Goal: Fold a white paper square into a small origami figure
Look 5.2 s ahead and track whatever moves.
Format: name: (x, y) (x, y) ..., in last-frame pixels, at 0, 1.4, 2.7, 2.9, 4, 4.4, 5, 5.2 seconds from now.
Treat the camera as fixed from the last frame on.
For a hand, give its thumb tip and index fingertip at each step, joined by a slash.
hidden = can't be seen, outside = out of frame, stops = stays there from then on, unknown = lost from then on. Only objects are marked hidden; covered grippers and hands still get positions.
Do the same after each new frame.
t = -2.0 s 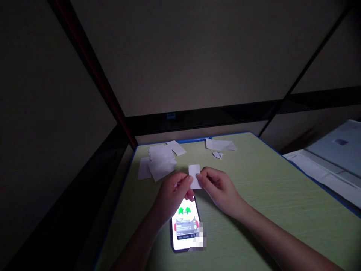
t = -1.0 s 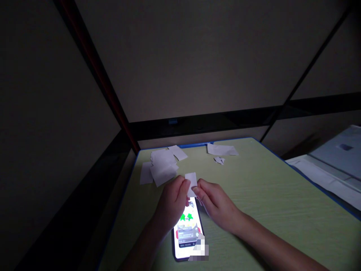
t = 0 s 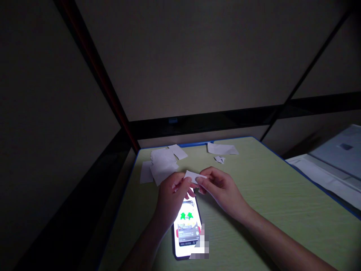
folded white paper: (195, 178) (194, 180) (190, 175) (178, 168) (177, 174) (178, 175) (180, 175) (183, 178)
left hand: (190, 179)/(193, 186) (192, 182)/(193, 173) (182, 175)/(182, 173) (173, 169)/(172, 168) (173, 172)/(172, 174) (174, 173)/(173, 176) (176, 174)/(177, 175) (181, 176)/(181, 177)
right hand: (199, 179)/(201, 183) (198, 183)/(193, 180) (203, 178)/(198, 178) (193, 204)/(183, 197) (206, 212)/(200, 225) unknown

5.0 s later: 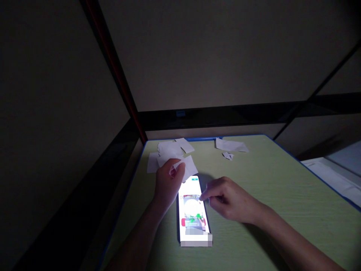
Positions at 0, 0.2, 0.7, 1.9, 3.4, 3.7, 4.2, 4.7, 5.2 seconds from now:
folded white paper: (188, 167) (190, 170) (192, 169) (201, 174) (199, 171) (199, 171) (199, 171) (203, 174) (204, 175)
left hand: (184, 165)/(184, 167) (188, 167)/(188, 169) (189, 167)/(189, 168) (199, 171)/(197, 174) (195, 170)/(196, 179) (195, 169)/(193, 180) (194, 166)/(192, 178) (197, 170)/(198, 178) (197, 171)/(199, 180)
right hand: (212, 198)/(199, 205) (209, 186)/(199, 185) (209, 179)/(205, 167) (208, 175)/(207, 168) (205, 187)/(200, 181) (203, 188)/(196, 181) (209, 173)/(211, 174) (199, 184)/(202, 187) (201, 180)/(206, 189)

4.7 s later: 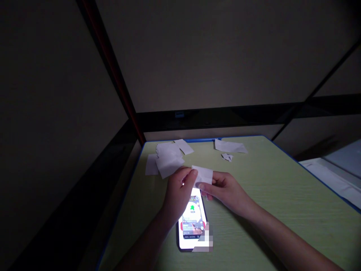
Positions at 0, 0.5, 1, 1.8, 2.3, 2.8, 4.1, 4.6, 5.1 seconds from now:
left hand: (196, 172)/(197, 180) (197, 173)/(198, 182) (199, 175)/(198, 181) (194, 171)/(193, 183) (198, 175)/(198, 183) (197, 174)/(197, 179) (193, 170)/(193, 181) (198, 174)/(197, 184) (192, 170)/(186, 182)
right hand: (199, 186)/(201, 189) (201, 183)/(206, 192) (201, 182)/(207, 196) (199, 183)/(205, 194) (201, 181)/(205, 193) (200, 183)/(203, 191) (200, 185)/(206, 197) (202, 184)/(205, 196) (202, 183)/(211, 196)

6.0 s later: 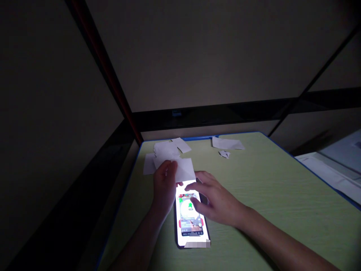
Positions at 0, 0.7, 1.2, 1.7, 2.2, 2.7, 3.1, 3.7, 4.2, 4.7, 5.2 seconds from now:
folded white paper: (184, 170) (186, 169) (192, 175) (200, 166) (198, 167) (197, 167) (198, 168) (196, 173) (199, 180) (197, 186) (201, 187)
left hand: (177, 162)/(177, 171) (179, 163)/(181, 169) (185, 166)/(186, 174) (186, 169)/(186, 157) (191, 175)/(194, 160) (191, 175)/(189, 158) (190, 174)/(190, 166) (185, 169)/(184, 170) (191, 170)/(190, 167) (194, 175)/(193, 181) (198, 177)/(195, 186)
right hand: (195, 199)/(186, 192) (199, 187)/(191, 183) (197, 180)/(199, 187) (205, 170)/(210, 180) (203, 172)/(207, 180) (203, 172)/(206, 180) (203, 170)/(206, 180) (205, 172)/(200, 163) (203, 172)/(205, 179) (199, 182)/(208, 189) (201, 177)/(210, 187)

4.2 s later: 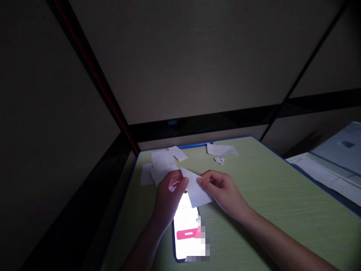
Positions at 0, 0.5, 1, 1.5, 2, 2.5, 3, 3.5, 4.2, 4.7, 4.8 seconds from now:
folded white paper: (195, 189) (193, 196) (197, 196) (201, 199) (204, 203) (203, 201) stops
left hand: (187, 179)/(186, 176) (190, 184)/(190, 191) (194, 186)/(192, 196) (198, 190)/(196, 201) (201, 192)/(196, 204) (200, 191)/(196, 203) (201, 192)/(199, 203) (200, 191)/(196, 201) (200, 191)/(198, 202) (202, 191)/(197, 203) (199, 190)/(195, 203)
right hand: (198, 181)/(201, 188) (195, 191)/(204, 198) (196, 186)/(206, 196) (199, 181)/(203, 187) (204, 181)/(207, 189) (208, 174)/(207, 181) (201, 179)/(202, 184) (205, 174)/(201, 175) (201, 177)/(201, 181) (209, 169)/(212, 174) (213, 166)/(214, 169)

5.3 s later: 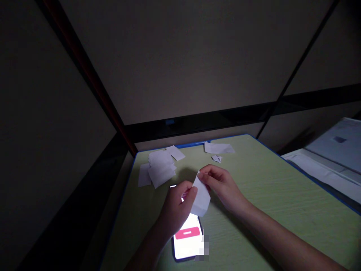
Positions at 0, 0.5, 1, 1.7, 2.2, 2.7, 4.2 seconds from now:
folded white paper: (200, 196) (199, 193) (191, 197) (185, 199) (189, 186) (193, 184) (194, 192)
left hand: (196, 188)/(195, 199) (196, 189)/(196, 196) (186, 181)/(187, 184) (178, 176)/(182, 184) (186, 182)/(185, 189) (189, 183)/(189, 190) (187, 177)/(198, 183)
right hand: (199, 175)/(199, 179) (197, 176)/(200, 182) (191, 187)/(200, 193) (189, 196)/(201, 205) (193, 184)/(198, 183) (200, 172)/(201, 175) (197, 179)/(198, 179)

